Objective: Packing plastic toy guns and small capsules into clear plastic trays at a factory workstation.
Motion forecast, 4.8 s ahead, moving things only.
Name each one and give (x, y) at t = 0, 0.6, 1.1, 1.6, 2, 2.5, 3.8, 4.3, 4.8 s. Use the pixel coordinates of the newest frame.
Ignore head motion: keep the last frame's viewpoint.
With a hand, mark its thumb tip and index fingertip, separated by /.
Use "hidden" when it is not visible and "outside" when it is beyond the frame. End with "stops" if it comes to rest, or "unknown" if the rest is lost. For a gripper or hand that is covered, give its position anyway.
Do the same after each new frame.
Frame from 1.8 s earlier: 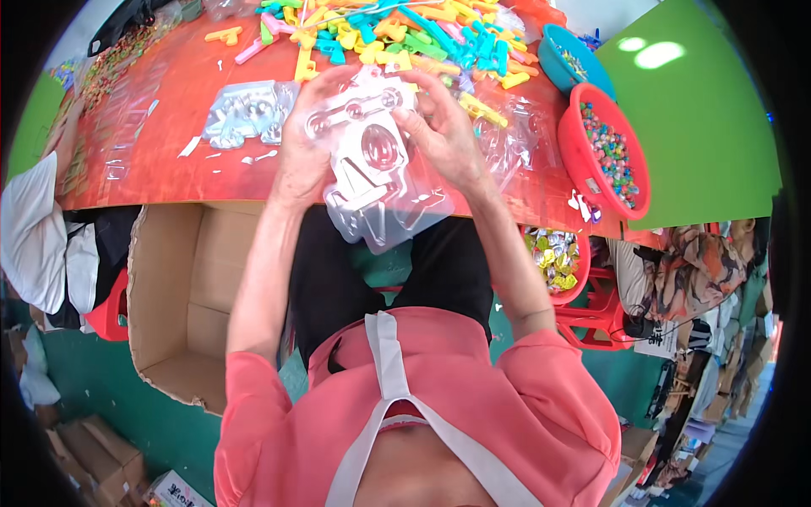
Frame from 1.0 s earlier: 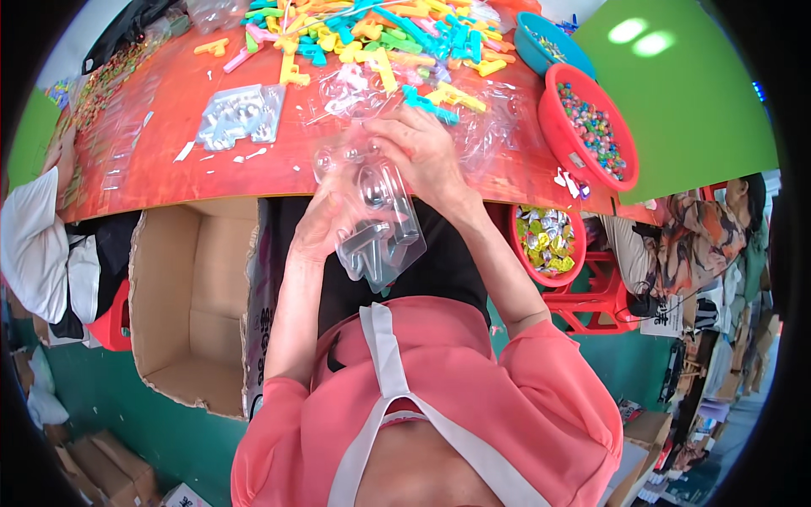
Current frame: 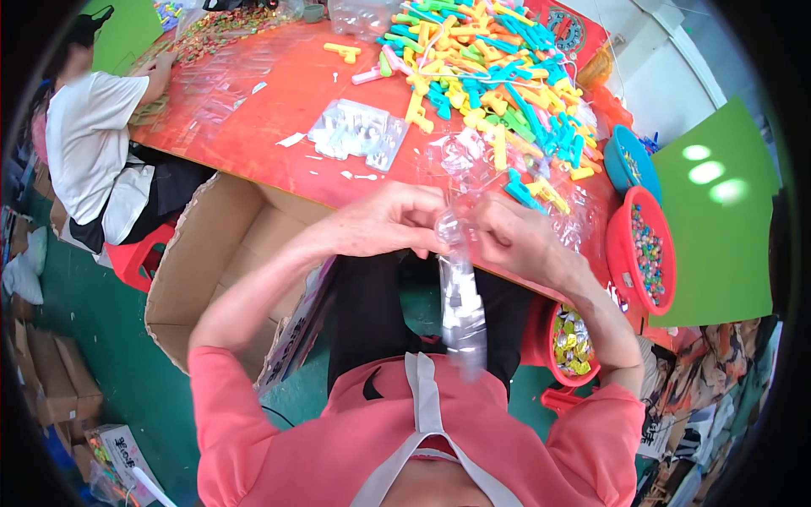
stack of clear plastic trays: (359, 133) (359, 133) (352, 131) (365, 143) (435, 216) (426, 277) (254, 262) (339, 254) (359, 252)
clear plastic tray: (461, 292) (313, 66) hidden hidden hidden hidden hidden hidden hidden
left hand: (447, 246)/(434, 243) (320, 64)/(312, 47) (312, 144)/(300, 115) (337, 141)/(332, 139) (393, 185)/(403, 188) (381, 245)/(452, 229) (214, 251)/(260, 218) (311, 236)/(361, 208) (331, 214)/(380, 205)
right hand: (484, 236)/(488, 231) (467, 85)/(473, 95) (369, 117)/(368, 97) (395, 94)/(398, 111) (461, 166)/(458, 153) (438, 215)/(434, 204) (452, 132)/(460, 132) (347, 209)/(339, 181) (395, 199)/(395, 189)

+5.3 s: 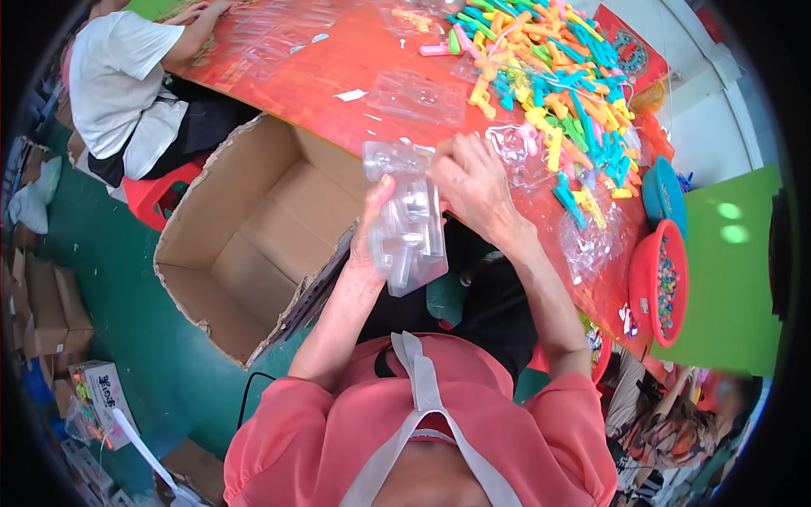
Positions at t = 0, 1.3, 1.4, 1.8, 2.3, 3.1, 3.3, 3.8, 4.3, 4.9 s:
stack of clear plastic trays: (405, 215) (373, 196) (383, 195) (413, 211) (401, 209) (403, 223) (404, 222) (411, 234) (405, 140) (551, 152)
clear plastic tray: hidden hidden hidden hidden hidden hidden hidden hidden (538, 251) (576, 264)
left hand: (382, 173)/(423, 175) (330, 164)/(385, 146) (337, 154)/(393, 141) (382, 165)/(428, 157) (365, 167)/(406, 155) (396, 203)/(420, 178) (394, 207)/(421, 179) (390, 202)/(431, 194) (383, 94)/(412, 98) (557, 100)/(541, 76)
right hand: (438, 179)/(443, 169) (382, 142)/(382, 116) (399, 140)/(404, 117) (438, 158)/(448, 151) (419, 154)/(427, 140) (435, 174)/(446, 164) (441, 186)/(443, 180) (466, 224)/(468, 212) (585, 238)/(594, 238) (599, 241)/(610, 239)

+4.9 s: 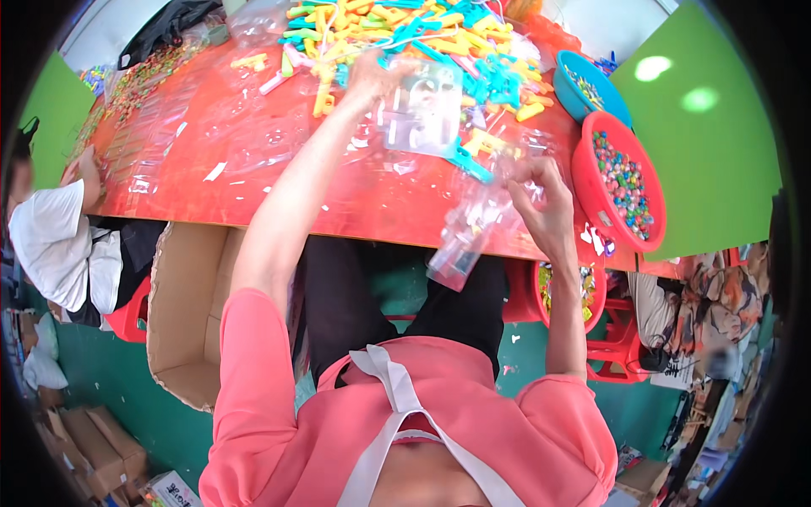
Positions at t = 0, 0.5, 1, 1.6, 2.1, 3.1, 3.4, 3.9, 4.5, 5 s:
stack of clear plastic trays: (422, 112) (377, 120) (377, 120) (377, 120) (377, 120) (377, 120) (377, 120) (377, 120) (378, 86) (256, 2)
clear plastic tray: (270, 142) (270, 142) (270, 142) (270, 142) (270, 142) (245, 153) (260, 127) stops
clear plastic tray: (471, 228) (452, 223) (396, 278) (396, 287) (292, 287) (216, 198) (197, 196) (209, 183) stops
left hand: (389, 61)/(364, 47) (397, 155)/(424, 151) (289, 223)/(292, 220) (343, 262)/(353, 239) (219, 277)/(211, 272) (219, 245)/(217, 239) (199, 240)/(197, 232) (244, 210)/(230, 185) (298, 194)/(294, 187) (295, 199)/(292, 193)
right hand: (498, 183)/(510, 174) (421, 178)/(422, 165) (402, 201)/(402, 194) (367, 249)/(367, 238) (538, 91)/(535, 91) (258, 183)/(247, 165) (263, 143)/(262, 121) (412, 96)/(428, 76) (419, 77)/(419, 62) outside

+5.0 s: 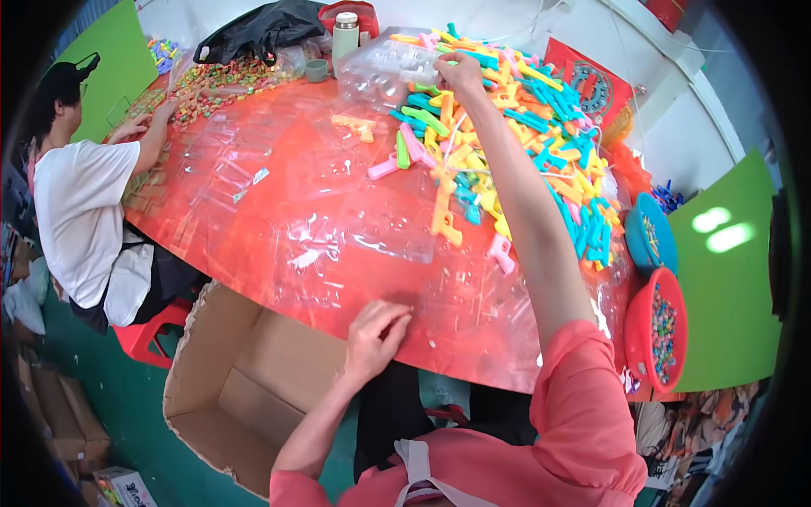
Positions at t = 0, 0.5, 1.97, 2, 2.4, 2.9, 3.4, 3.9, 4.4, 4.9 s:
clear plastic tray: hidden hidden (496, 243) (505, 250) (507, 403) (532, 345) (518, 340) (511, 367) (499, 396) (515, 419)
teal toy gun: hidden hidden hidden hidden hidden (592, 241) (596, 244) (574, 315) (518, 375) (536, 403)
left hand: (405, 318)/(405, 311) (406, 322)/(405, 314) (455, 320)/(459, 307) (459, 319)/(464, 305) (509, 373)/(508, 353) (512, 307)/(513, 292) (504, 303)/(504, 289) (504, 325)/(510, 308) (491, 368)/(497, 352) (499, 388)/(502, 365)
right hand: (432, 63)/(436, 61) (435, 35)/(441, 33) (534, 228)/(527, 229) (541, 239)/(533, 238) (520, 360)/(517, 355) (590, 236)/(598, 231) (597, 238)/(597, 234) (588, 317)/(593, 280) (497, 406)/(511, 365) (538, 415)/(546, 386)

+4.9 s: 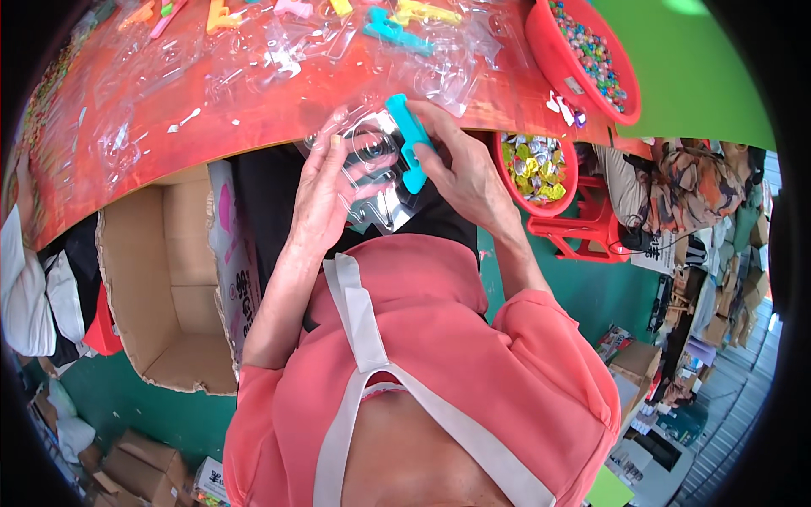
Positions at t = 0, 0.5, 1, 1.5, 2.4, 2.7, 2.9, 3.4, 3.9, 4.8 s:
clear plastic tray: (374, 165) (326, 181) (211, 194) (183, 142) stops
clear plastic tray: hidden (278, 57) (278, 57) (289, 64) (313, 79) (338, 120) (321, 123) (221, 143) (175, 83) (164, 89)
teal toy gun: (409, 139) (356, 167) (233, 187) (203, 141) stops
teal toy gun: hidden hidden hidden hidden outside (358, 96) (329, 117) (217, 132) (186, 80) (184, 82)
left hand: (334, 133)/(347, 113) (278, 149)/(296, 121) (175, 171)/(188, 155) (155, 76)/(132, 70) (261, 61)/(281, 49) (278, 89)/(307, 76) (252, 105)/(280, 87) (161, 122)/(187, 104) (156, 77)/(133, 75) (347, 77)/(339, 56)
right hand: (420, 155)/(412, 112) (373, 158)/(370, 132) (279, 77)/(242, 69) (283, 75)/(234, 56) outside (378, 112)/(343, 82) (380, 148)/(330, 100) (245, 136)/(237, 101) (202, 80)/(205, 54) outside

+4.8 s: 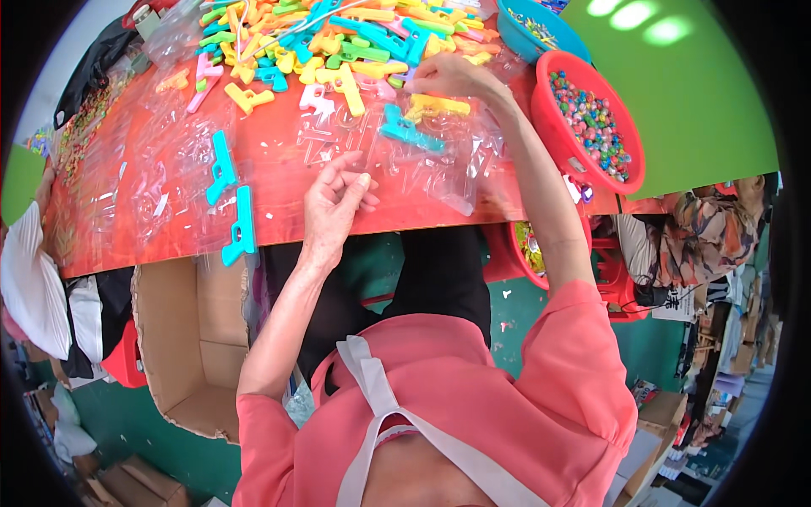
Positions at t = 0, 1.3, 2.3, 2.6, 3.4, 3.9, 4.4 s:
clear plastic tray: (340, 139) (363, 184) (331, 178) (343, 193) (335, 270) (311, 175) (316, 187)
teal toy gun: hidden (410, 43) (410, 37) (376, 175) (347, 258) (343, 175) (340, 177)
left hand: (367, 178)/(360, 154) (349, 191)/(353, 161) (308, 170)/(313, 149) (312, 178)/(320, 161) (289, 268)/(299, 246) (309, 176)/(292, 155) (246, 155)/(255, 145)
right hand: (416, 85)/(419, 82) (399, 26)/(411, 19) (418, 31)/(426, 21) (400, 213)/(385, 196) (350, 185)/(351, 176) (387, 111)/(387, 104) (358, 238)/(350, 231)

